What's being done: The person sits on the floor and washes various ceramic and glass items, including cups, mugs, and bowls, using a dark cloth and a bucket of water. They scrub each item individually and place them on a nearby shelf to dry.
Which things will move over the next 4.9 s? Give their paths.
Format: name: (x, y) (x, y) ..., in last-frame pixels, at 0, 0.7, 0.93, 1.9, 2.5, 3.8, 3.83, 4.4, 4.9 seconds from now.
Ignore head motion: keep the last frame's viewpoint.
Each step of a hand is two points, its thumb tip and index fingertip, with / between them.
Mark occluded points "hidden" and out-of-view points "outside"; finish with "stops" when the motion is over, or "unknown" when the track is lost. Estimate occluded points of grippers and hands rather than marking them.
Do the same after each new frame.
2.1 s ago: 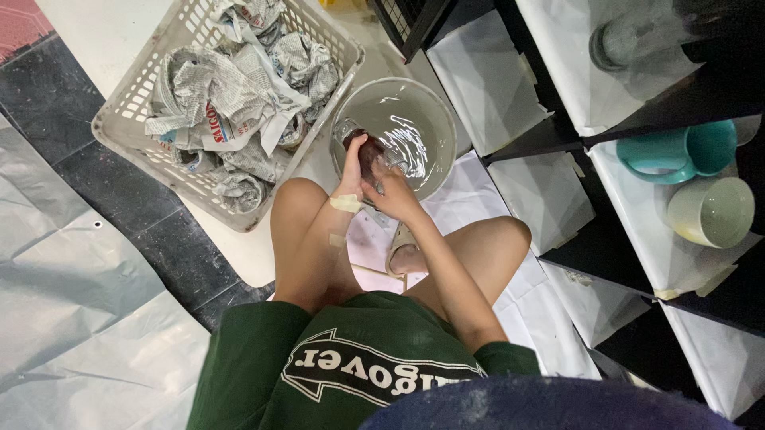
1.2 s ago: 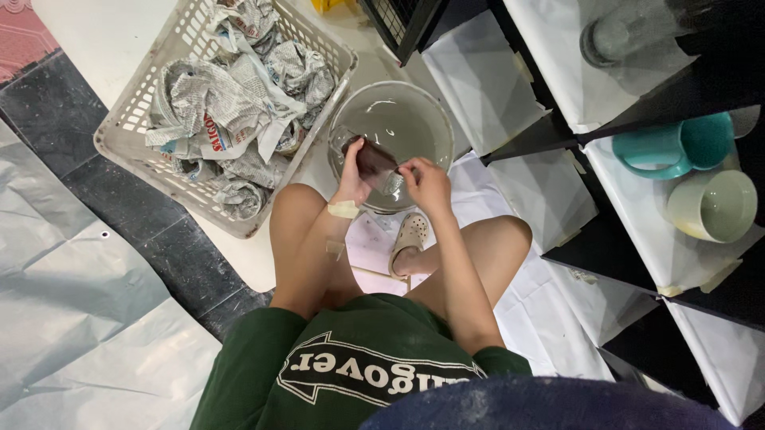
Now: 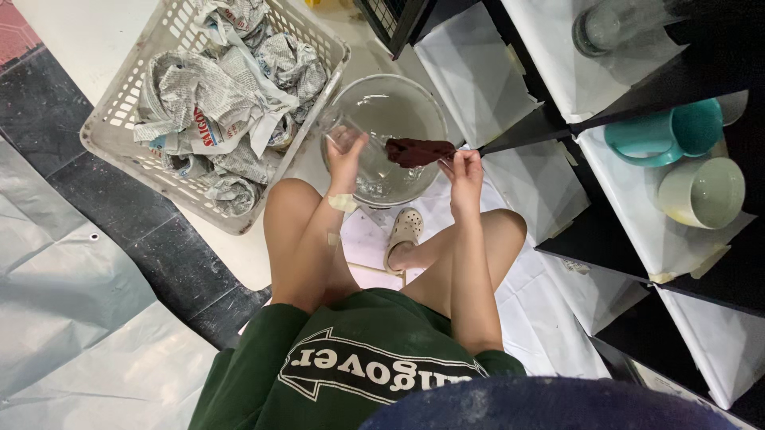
clear drinking glass: (347, 141) (370, 152) (368, 150) (389, 157) (369, 165) (439, 67) (450, 50) outside outside
dark maroon cloth: (416, 152) (385, 131) (381, 129) (387, 139) (418, 182) (426, 182) (425, 184) (423, 183) (427, 177)
left hand: (364, 138)/(346, 127) (390, 164)/(375, 140) (386, 158)/(365, 129) (396, 175)/(384, 140) (354, 136)/(367, 136) (455, 106)/(448, 60) (468, 92)/(461, 44) outside (603, 41)/outside
right hand: (459, 154)/(457, 158) (440, 135)/(433, 137) (423, 157)/(419, 157) (420, 134)/(406, 138) (409, 176)/(417, 161) (443, 157)/(435, 145) (442, 159)/(434, 147) (430, 170)/(431, 159) (434, 169)/(440, 158)

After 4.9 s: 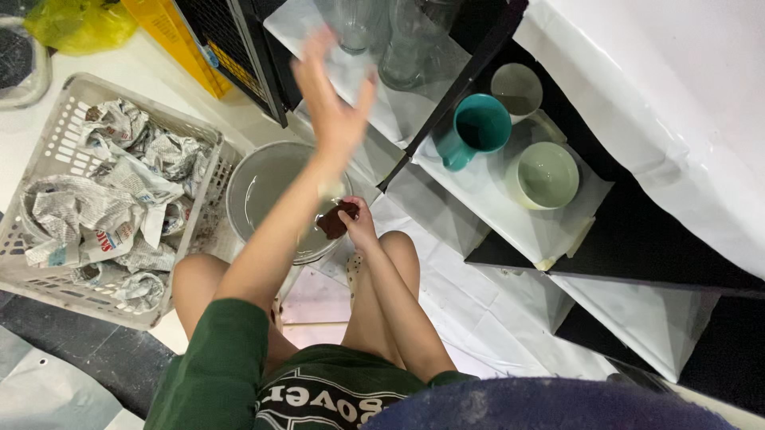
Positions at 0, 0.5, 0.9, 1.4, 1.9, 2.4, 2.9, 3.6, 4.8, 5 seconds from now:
dark maroon cloth: (336, 220) (322, 215) (328, 218) (335, 221) (338, 221) (333, 230) (332, 213) (328, 200) (314, 216) (313, 217)
teal mug: (475, 129) (471, 117) (421, 174) (281, 206) (287, 210) (295, 209) (276, 191) (301, 219) (298, 219) (308, 203)
left hand: (367, 79)/(325, 44) (472, 147)/(467, 157) (389, 181)/(394, 191) (288, 204)/(285, 205) (298, 207)/(295, 213) (293, 192)/(296, 202) (274, 202)/(276, 206) (288, 206)/(294, 215) (299, 206)/(294, 207) (280, 199)/(290, 208)
right hand: (340, 210)/(343, 198) (339, 205)/(339, 196) (337, 205)/(338, 196) (334, 214)/(345, 200) (344, 232)/(356, 208) (339, 236)/(347, 226) (336, 208)/(346, 206) (340, 189)/(339, 177) (308, 229)/(308, 206) (307, 212)/(315, 197)

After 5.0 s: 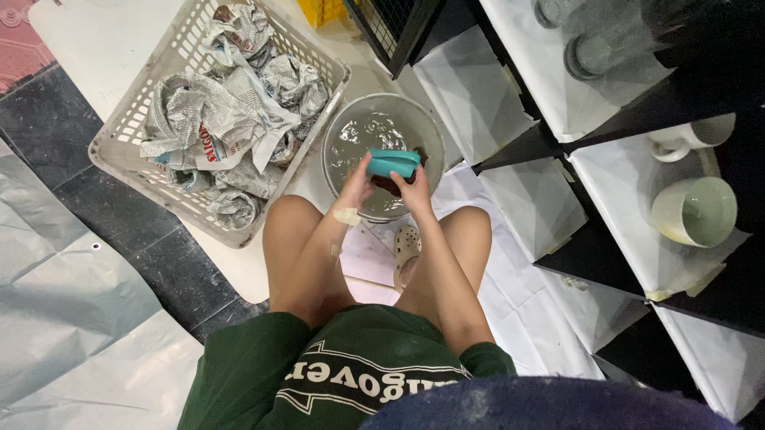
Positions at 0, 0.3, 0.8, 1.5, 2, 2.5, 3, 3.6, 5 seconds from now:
dark maroon cloth: (394, 180) (396, 182) (383, 179) (412, 177) (418, 160) (396, 162) (406, 171) (383, 172) (402, 175)
teal mug: (392, 165) (375, 172) (363, 163) (389, 173) (361, 155) (374, 179) (380, 180) (362, 182) (367, 174)
left hand: (368, 152)/(367, 163) (358, 150)/(376, 160) (344, 146)/(365, 150) (390, 172)/(384, 157) (354, 141)/(351, 142) (373, 161)/(373, 160) (367, 162)/(377, 158) (354, 159)/(367, 164) (376, 166)/(367, 160)
right hand: (392, 173)/(402, 161) (374, 191)/(392, 168) (388, 197)/(404, 168) (398, 174)/(402, 164) (439, 162)/(434, 155) (375, 200)/(395, 160) (391, 181)/(395, 171) (371, 196)/(388, 171) (385, 181)/(391, 173)

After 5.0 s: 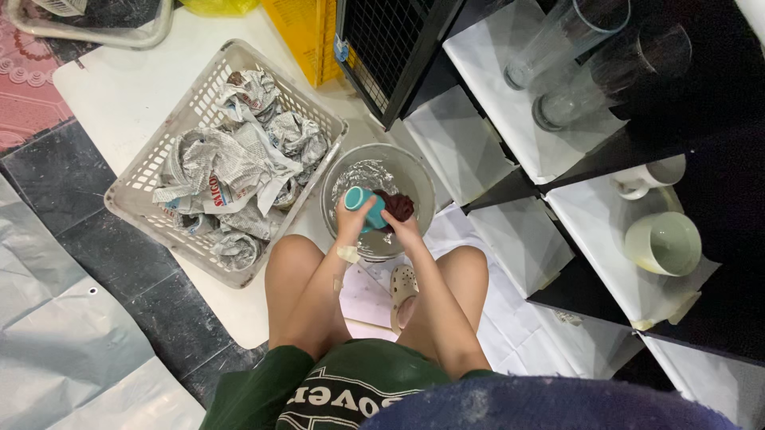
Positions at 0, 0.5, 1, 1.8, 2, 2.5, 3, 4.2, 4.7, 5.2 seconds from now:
dark maroon cloth: (398, 207) (403, 208) (416, 212) (396, 211) (398, 224) (394, 219) (394, 222) (382, 234) (374, 231) (383, 231)
teal mug: (366, 207) (373, 205) (386, 212) (367, 214) (360, 201) (357, 202) (402, 179) (464, 17) (467, 32) (467, 32)
left hand: (374, 199)/(365, 193) (353, 190)/(362, 191) (375, 199)/(376, 196) (365, 197)/(354, 190) (354, 190)/(344, 178) (350, 185)/(344, 175) (377, 145)/(396, 153) (437, 19)/(470, 29) (444, 58)/(441, 46) (486, 110)/(488, 113)
right hand: (382, 212)/(388, 205) (393, 217)/(389, 207) (400, 213)/(408, 200) (389, 223)/(394, 212) (389, 225)/(392, 219) (384, 223)/(391, 218) (392, 224)/(404, 210) (367, 237)/(378, 217) (369, 234)/(381, 220) (371, 228)/(385, 214)

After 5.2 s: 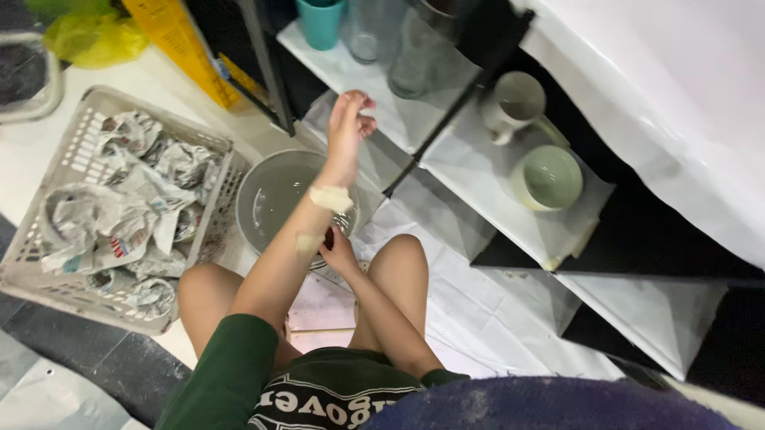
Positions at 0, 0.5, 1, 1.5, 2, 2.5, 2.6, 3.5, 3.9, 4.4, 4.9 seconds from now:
dark maroon cloth: (329, 239) (327, 233) (327, 222) (331, 236) (329, 240) (331, 239) (329, 239) (329, 228) (320, 246) (325, 220) (331, 228)
pale green ceramic bowl: (547, 178) (554, 176) (451, 197) (270, 210) (277, 223) (289, 224) (286, 218) (284, 217) (299, 223) (284, 222) (270, 212)
left hand: (355, 97)/(363, 98) (545, 208)/(541, 133) (440, 232)/(437, 165) (256, 204)/(278, 201) (300, 226)/(266, 221) (307, 233)/(278, 215) (308, 233)/(277, 215) (309, 235)/(273, 213) (287, 232)/(265, 203) (286, 223)/(282, 218) (282, 215)/(260, 208)
right hand: (315, 240)/(326, 222) (322, 240)/(333, 220) (318, 245)/(332, 219) (325, 235)/(335, 219) (327, 241)/(336, 224) (328, 243)/(337, 228) (328, 243)/(337, 227) (327, 206)/(320, 210) (325, 222)/(329, 205) (319, 217)/(331, 206) (331, 222)/(341, 211)

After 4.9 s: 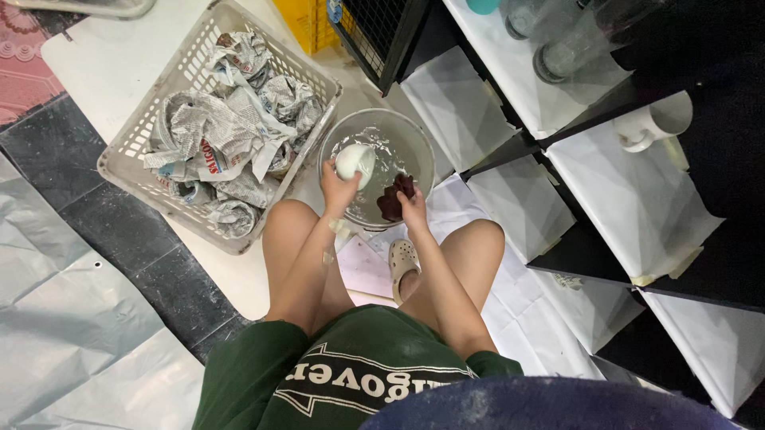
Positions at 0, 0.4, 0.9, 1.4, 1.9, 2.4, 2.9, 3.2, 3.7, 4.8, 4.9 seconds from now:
dark maroon cloth: (394, 197) (382, 156) (373, 165) (366, 155) (361, 163) (369, 179) (375, 171) (351, 168) (389, 176) stops
pale green ceramic bowl: (355, 164) (358, 168) (365, 168) (359, 163) (359, 165) (363, 173) (363, 161) (371, 161) (370, 165) (375, 173) (372, 175)
left hand: (357, 170)/(336, 158) (351, 174)/(349, 163) (364, 183)/(352, 157) (358, 179)/(344, 158) (356, 181)/(347, 157) (363, 186)/(355, 154) (364, 179)/(351, 156) (354, 179)/(348, 155) (360, 177)/(356, 150) (375, 182)/(373, 163) (377, 184)/(368, 162)
right hand: (399, 190)/(407, 183) (380, 173)/(389, 153) (376, 180)/(373, 161) (359, 179)/(359, 149) (363, 182)/(359, 156) (375, 175)/(358, 155) (370, 174)/(373, 147) (369, 182)/(349, 167) (377, 171)/(383, 147) (383, 171)/(383, 157) (382, 173)/(385, 154)

